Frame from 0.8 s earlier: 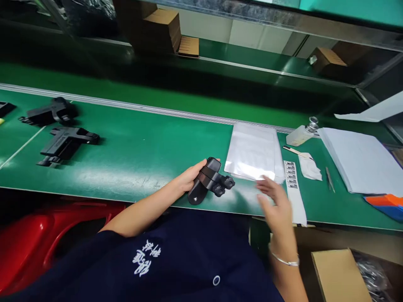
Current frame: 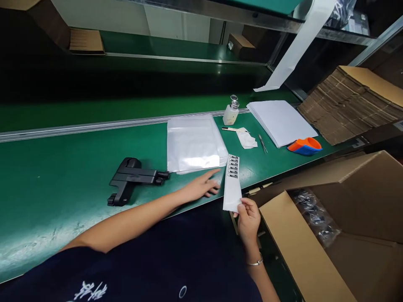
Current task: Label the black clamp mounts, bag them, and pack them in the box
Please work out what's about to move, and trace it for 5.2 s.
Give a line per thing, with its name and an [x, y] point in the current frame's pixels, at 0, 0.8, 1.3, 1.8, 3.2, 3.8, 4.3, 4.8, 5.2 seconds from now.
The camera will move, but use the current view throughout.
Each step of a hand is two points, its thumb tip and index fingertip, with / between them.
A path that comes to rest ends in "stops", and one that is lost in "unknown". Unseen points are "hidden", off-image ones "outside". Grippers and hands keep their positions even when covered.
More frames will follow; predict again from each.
black clamp mount: [133, 177] [133, 177] [133, 177] [148, 184] [139, 191] [155, 189] [147, 188] [208, 167] [217, 169]
white strip of barcode labels: [232, 182] [230, 188] [236, 162] stops
small barcode sticker: hidden [247, 195] [261, 141] [167, 177] [154, 186] [154, 186] [154, 186] [212, 172] [220, 175]
left hand: [220, 182]/[219, 171] [231, 188]/[234, 184] [193, 175]/[197, 160] [134, 181]/[136, 168] [138, 187]/[140, 172] [155, 195]/[158, 188] [127, 191]/[136, 178] [185, 171]/[189, 167] [185, 163]/[185, 167]
right hand: [239, 203]/[239, 200] [249, 197]/[249, 194] [239, 155]/[255, 144] [173, 168]/[173, 173] [155, 179]/[160, 185] [167, 185]/[166, 171] [163, 189]/[159, 172] [220, 184]/[228, 169] [229, 186]/[241, 173]

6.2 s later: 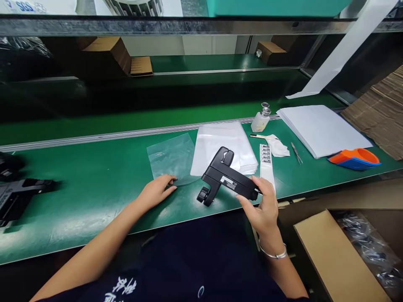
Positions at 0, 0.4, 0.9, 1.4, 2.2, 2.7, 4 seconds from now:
black clamp mount: [225, 177] [195, 178] [196, 181] [189, 181] [190, 179] [190, 190] [216, 199]
small barcode sticker: [228, 183] [197, 184] [199, 186] [193, 183] [195, 184] hidden hidden
clear plastic bag: [173, 159] [166, 157] [172, 161] [172, 160] [169, 161] [169, 164] [174, 167]
left hand: [175, 186]/[176, 183] [176, 178]/[183, 164] [174, 192]/[176, 181] [165, 185]/[171, 183] [175, 187]/[179, 187] [176, 186]/[177, 186] [180, 186]/[183, 189]
right hand: [240, 192]/[251, 177] [212, 194]/[218, 175] [212, 195]/[222, 173] [208, 194]/[216, 169] [209, 194]/[218, 172] [207, 183]/[217, 166] [217, 189]/[218, 172]

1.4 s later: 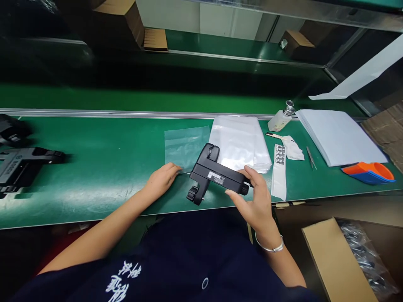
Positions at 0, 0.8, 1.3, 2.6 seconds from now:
black clamp mount: [213, 174] [214, 173] [209, 183] [233, 194]
left hand: [177, 173]/[183, 171] [187, 176]/[190, 177] [188, 175]/[188, 175] [193, 175]/[194, 179]
right hand: [229, 189]/[246, 166] [230, 190]/[250, 170] [229, 178]/[239, 162] [237, 186]/[236, 168]

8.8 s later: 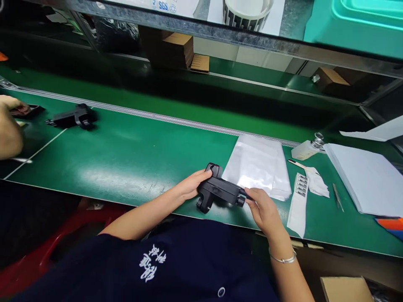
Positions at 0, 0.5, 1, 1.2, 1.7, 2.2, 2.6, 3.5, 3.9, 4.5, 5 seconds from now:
black clamp mount: [219, 189] [228, 192] [226, 193] [214, 198] [220, 190] [222, 186] [222, 184] [219, 181] [211, 165] [217, 184] [222, 190]
left hand: [214, 173]/[216, 175] [212, 199]/[224, 188] [213, 202]/[219, 178] [210, 184]/[215, 175] [212, 192]/[209, 173] [210, 170]/[213, 169] [210, 175]/[211, 166] [205, 170]/[209, 164] [193, 147]/[206, 156] [204, 189]/[208, 169] [206, 193]/[213, 172]
right hand: [249, 200]/[245, 191] [253, 197]/[256, 189] [254, 201]/[255, 193] [246, 217]/[242, 207] [258, 191]/[245, 188] [247, 190]/[245, 188] [246, 185]/[241, 187] [240, 187]/[239, 183] [215, 209]/[211, 197] [247, 191]/[243, 188] [250, 202]/[252, 194]

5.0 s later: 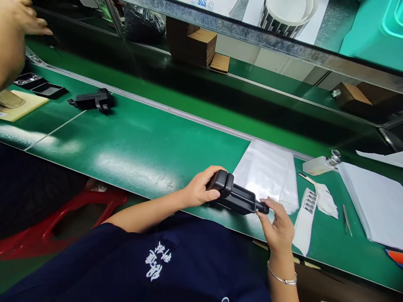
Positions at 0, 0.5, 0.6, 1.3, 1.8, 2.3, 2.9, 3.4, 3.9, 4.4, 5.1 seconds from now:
black clamp mount: [233, 194] [234, 207] [233, 206] [228, 203] [226, 190] [226, 190] [233, 203] [229, 204] [228, 192] [230, 188] [229, 186]
left hand: [220, 195]/[226, 175] [215, 231]/[226, 203] [215, 229]/[227, 198] [217, 218]/[223, 190] [217, 174]/[220, 169] [217, 172]/[220, 171] [223, 222]/[231, 189] [213, 198]/[221, 177] [221, 176]/[221, 170] [222, 168]/[224, 167] [219, 168]/[222, 163]
right hand: [258, 211]/[262, 203] [258, 213]/[266, 209] [259, 214]/[267, 210] [259, 202]/[252, 200] [250, 204]/[247, 194] [250, 204]/[247, 197] [260, 212]/[262, 205] [260, 226]/[259, 212] [256, 202]/[251, 197] [255, 199]/[252, 194] [256, 193]/[250, 196]

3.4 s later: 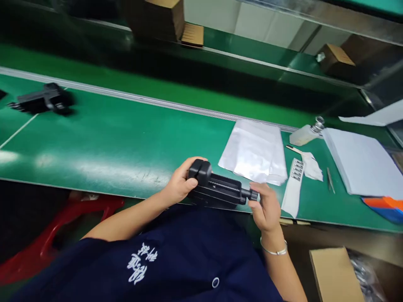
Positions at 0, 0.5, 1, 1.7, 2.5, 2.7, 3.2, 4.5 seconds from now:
black clamp mount: [215, 187] [217, 176] [216, 172] [215, 171] [205, 159] [206, 157] [230, 180] [207, 179]
left hand: [196, 184]/[205, 162] [203, 161]/[206, 155] [204, 153]/[208, 151] [201, 153]/[206, 147] [188, 138]/[198, 145] [186, 137]/[197, 142] [223, 181]/[230, 151] [208, 155]/[219, 162]
right hand: [249, 202]/[248, 189] [244, 181]/[240, 176] [244, 178]/[241, 173] [243, 172]/[239, 175] [228, 187]/[218, 188] [218, 192]/[213, 184] [244, 176]/[232, 173] [217, 191]/[225, 177]

